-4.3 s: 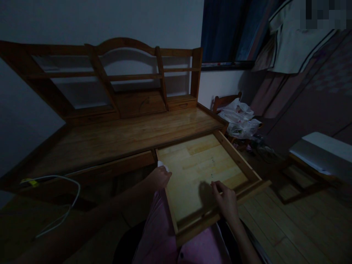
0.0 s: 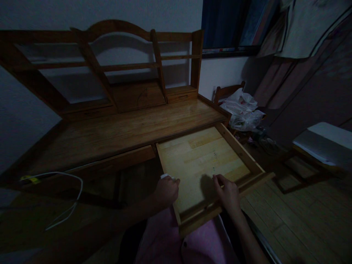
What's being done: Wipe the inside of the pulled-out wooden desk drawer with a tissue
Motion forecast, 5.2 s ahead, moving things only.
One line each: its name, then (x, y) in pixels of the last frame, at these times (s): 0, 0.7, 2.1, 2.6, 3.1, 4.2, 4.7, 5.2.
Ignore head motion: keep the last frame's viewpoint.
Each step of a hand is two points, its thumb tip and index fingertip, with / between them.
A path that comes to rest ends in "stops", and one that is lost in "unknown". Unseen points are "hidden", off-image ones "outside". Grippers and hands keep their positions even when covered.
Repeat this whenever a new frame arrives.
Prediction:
white tissue: (166, 177) (174, 198) (160, 154) (169, 183) (176, 198) hidden (167, 174) (174, 191)
left hand: (175, 188)/(176, 189) (184, 215)/(185, 216) (166, 164)/(170, 163) (178, 202)/(182, 198) (185, 218)/(186, 216) unknown

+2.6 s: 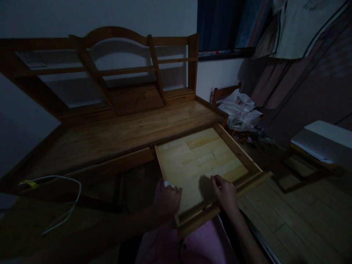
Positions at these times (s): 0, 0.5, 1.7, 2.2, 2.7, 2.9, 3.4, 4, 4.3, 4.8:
white tissue: (168, 184) (174, 199) hidden (165, 175) (173, 193) (177, 204) (178, 208) (170, 159) (159, 160) (167, 178)
left hand: (177, 204)/(181, 199) (183, 219)/(185, 217) unknown

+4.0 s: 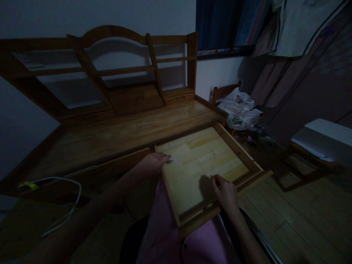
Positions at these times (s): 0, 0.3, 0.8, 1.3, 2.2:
white tissue: (169, 159) (159, 160) (167, 178) (173, 193) (176, 202)
left hand: (165, 164)/(170, 160) (164, 170)/(169, 168) (171, 191)/(174, 191) (177, 211)/(180, 208) (180, 222)/(190, 213)

